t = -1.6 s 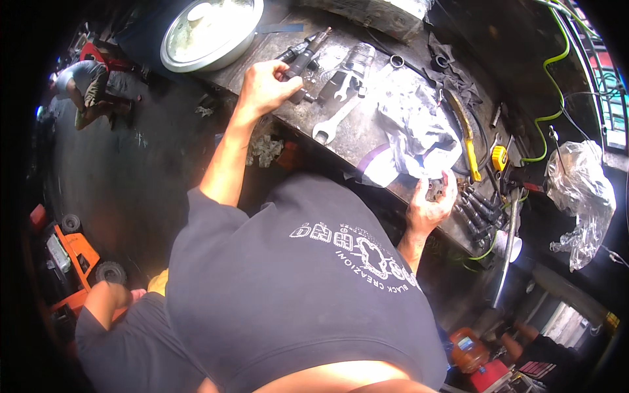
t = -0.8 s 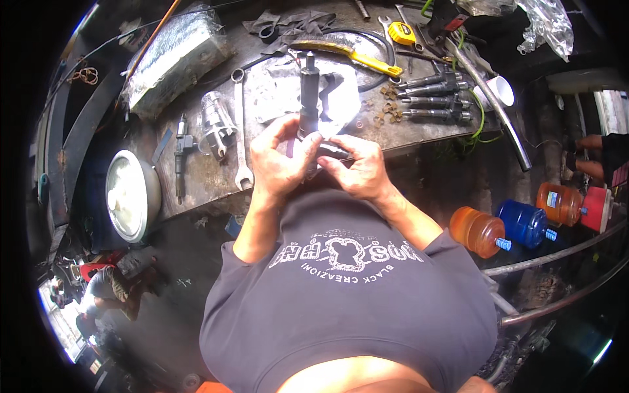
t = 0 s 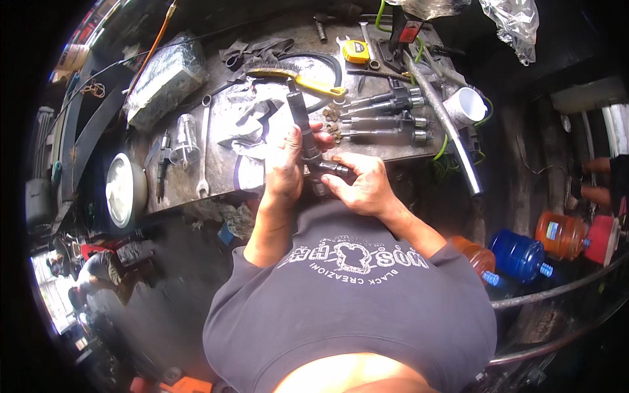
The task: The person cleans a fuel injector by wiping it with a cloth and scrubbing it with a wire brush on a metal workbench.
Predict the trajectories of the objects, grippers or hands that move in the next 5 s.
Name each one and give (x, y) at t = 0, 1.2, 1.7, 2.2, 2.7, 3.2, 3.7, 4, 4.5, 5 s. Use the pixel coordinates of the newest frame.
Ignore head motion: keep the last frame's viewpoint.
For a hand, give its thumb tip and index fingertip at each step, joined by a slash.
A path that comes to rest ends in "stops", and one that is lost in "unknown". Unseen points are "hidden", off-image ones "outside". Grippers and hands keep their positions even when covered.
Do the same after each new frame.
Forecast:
dark metal fuel injector: (308, 140) (289, 83) (247, 103) (259, 103) (248, 118) (227, 120) (222, 112) (213, 109) (226, 110) (225, 105)
yellow-handled wire brush: (295, 79) (295, 79) (290, 76) (298, 36) (254, 73) (288, 60) (300, 33) (294, 61) (281, 36) (222, 67)
left hand: (293, 127)/(316, 126) (280, 53)/(300, 65) (241, 80)/(257, 90) (261, 82)/(269, 96) (244, 96)/(255, 113) (223, 100)/(240, 115) (215, 90)/(232, 106) (204, 87)/(221, 101) (219, 88)/(236, 102) (220, 83)/(234, 96)
right hand: (328, 180)/(329, 160) (364, 129)/(372, 111) (323, 93)/(324, 80) (307, 73)/(314, 67) (300, 81)/(303, 81) (328, 74)/(326, 71) (328, 60)/(329, 56) (336, 76)/(335, 73) (312, 60)/(310, 56) (269, 69)/(267, 71)

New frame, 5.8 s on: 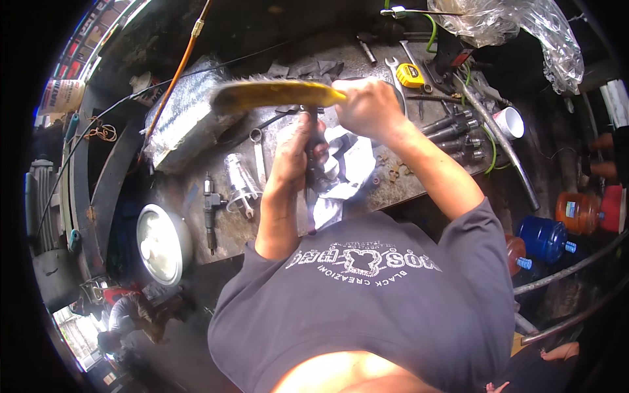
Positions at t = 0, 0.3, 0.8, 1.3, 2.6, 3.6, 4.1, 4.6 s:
dark metal fuel injector: (312, 144) (312, 153) (310, 147) (312, 154) (287, 148) (313, 154) (297, 146) (312, 147)
yellow-handled wire brush: (283, 95) (347, 71) (329, 57) (322, 93) (354, 77) (302, 107) (348, 89) (353, 71)
left hand: (304, 110)/(322, 130) (303, 131)/(320, 144) (297, 121)/(318, 137) (298, 121)/(321, 143) (271, 124)/(296, 148) (291, 124)/(317, 151) (281, 128)/(306, 158) (297, 122)/(313, 148)
right hand: (341, 98)/(340, 100) (386, 94)/(381, 90) (367, 97)/(365, 97) (370, 106)/(370, 108) (382, 97)/(374, 93) (364, 109)/(360, 106) (379, 116)/(375, 111) (382, 97)/(383, 99)

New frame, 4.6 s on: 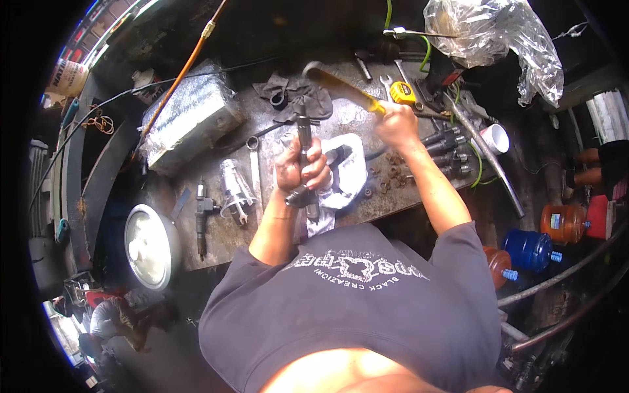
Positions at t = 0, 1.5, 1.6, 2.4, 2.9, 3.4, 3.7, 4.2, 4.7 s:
dark metal fuel injector: (307, 159) (293, 167) (285, 161) (307, 154) (301, 170) (304, 160) (296, 162) (303, 164) (302, 165)
yellow-handled wire brush: (346, 89) (342, 103) (365, 98) (386, 93) (351, 88) (297, 97) (340, 78) (307, 112) (351, 106)
left hand: (293, 135)/(308, 160) (276, 137)/(299, 162) (272, 139)/(297, 161) (294, 133)/(313, 139) (297, 144)/(310, 154) (299, 135)/(312, 149) (294, 135)/(308, 147) (303, 135)/(314, 151) (304, 145)/(314, 161)
right hand: (372, 114)/(373, 116) (376, 127)/(373, 118) (389, 126)/(387, 121) (373, 136)/(378, 139) (384, 111)/(381, 107) (360, 118)/(359, 119) (377, 114)/(375, 112) (362, 125)/(359, 124) (386, 120)/(381, 118)

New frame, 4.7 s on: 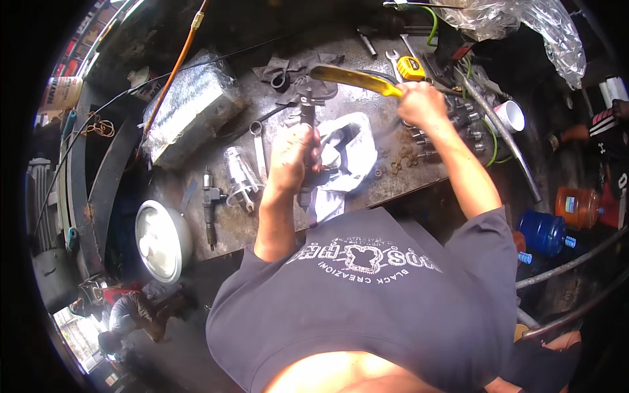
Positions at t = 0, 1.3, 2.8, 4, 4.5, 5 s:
dark metal fuel injector: (307, 145) (350, 64) (343, 76) (365, 58) (365, 57) (331, 116)
yellow-handled wire brush: (359, 81) (523, 132) (556, 118) (509, 123) (507, 127) (454, 106)
left hand: (308, 124)/(319, 140) (373, 28)/(369, 47) (348, 46)/(356, 64) (377, 26)/(381, 43) (376, 28)/(379, 46) (336, 83)/(344, 100)
right hand: (396, 94)/(391, 92) (524, 170)/(527, 172) (551, 143)/(555, 152) (518, 161)/(521, 163) (517, 162)/(520, 164) (462, 138)/(468, 135)

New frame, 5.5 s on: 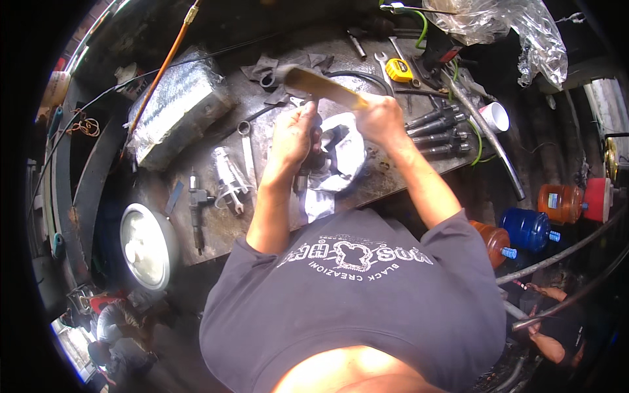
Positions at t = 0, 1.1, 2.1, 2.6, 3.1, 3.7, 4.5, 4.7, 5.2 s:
dark metal fuel injector: (308, 138) (302, 134) (298, 133) (293, 145) (289, 144) (293, 148) (309, 151) (307, 154) (308, 144)
yellow-handled wire brush: (326, 88) (306, 80) (341, 53) (314, 87) (363, 67) (296, 103) (363, 55) (347, 74) (324, 85)
left hand: (314, 106)/(318, 124) (303, 111)/(309, 129) (298, 109)/(307, 129) (289, 112)/(300, 129) (290, 118)/(300, 134) (291, 116)/(302, 136) (302, 127)/(316, 142) (303, 133)/(319, 148) (303, 128)/(318, 141)
right hand: (362, 105)/(362, 102) (375, 91)/(371, 85) (376, 85)/(370, 82) (365, 90)/(359, 90) (392, 88)/(390, 85) (360, 99)/(354, 95) (391, 78)/(387, 77) (393, 81)/(386, 81) (377, 95)/(374, 94)

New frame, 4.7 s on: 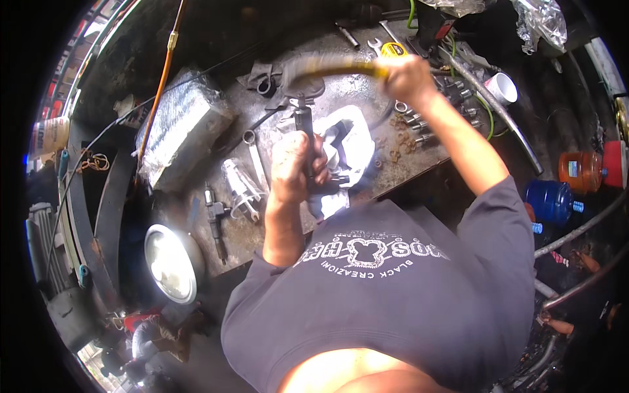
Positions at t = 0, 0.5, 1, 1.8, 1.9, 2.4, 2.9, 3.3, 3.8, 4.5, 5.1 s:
dark metal fuel injector: (309, 157) (308, 147) (295, 148) (314, 149) (314, 156) (291, 150) (308, 153) (299, 147) (293, 153) (302, 162) (300, 157)
yellow-handled wire brush: (339, 68) (316, 84) (351, 79) (326, 55) (325, 97) (355, 65) (296, 107) (345, 85) (326, 52) (321, 55) (340, 98)
left hand: (300, 137)/(321, 148) (299, 132)/(318, 142) (285, 128)/(306, 141) (304, 128)/(321, 140) (301, 125)/(321, 140) (281, 135)/(300, 145) (298, 126)/(314, 136) (285, 121)/(305, 138) (283, 129)/(301, 140) (293, 138)/(309, 151) (294, 142)/(311, 150)
right hand: (387, 68)/(380, 68) (373, 85)/(369, 84) (388, 85)/(385, 82) (378, 83)/(375, 86) (372, 96)/(365, 98) (394, 80)/(390, 79) (368, 97)/(360, 97) (391, 89)/(384, 88) (379, 80)/(373, 76) (372, 87)/(374, 82) (379, 103)/(380, 101)

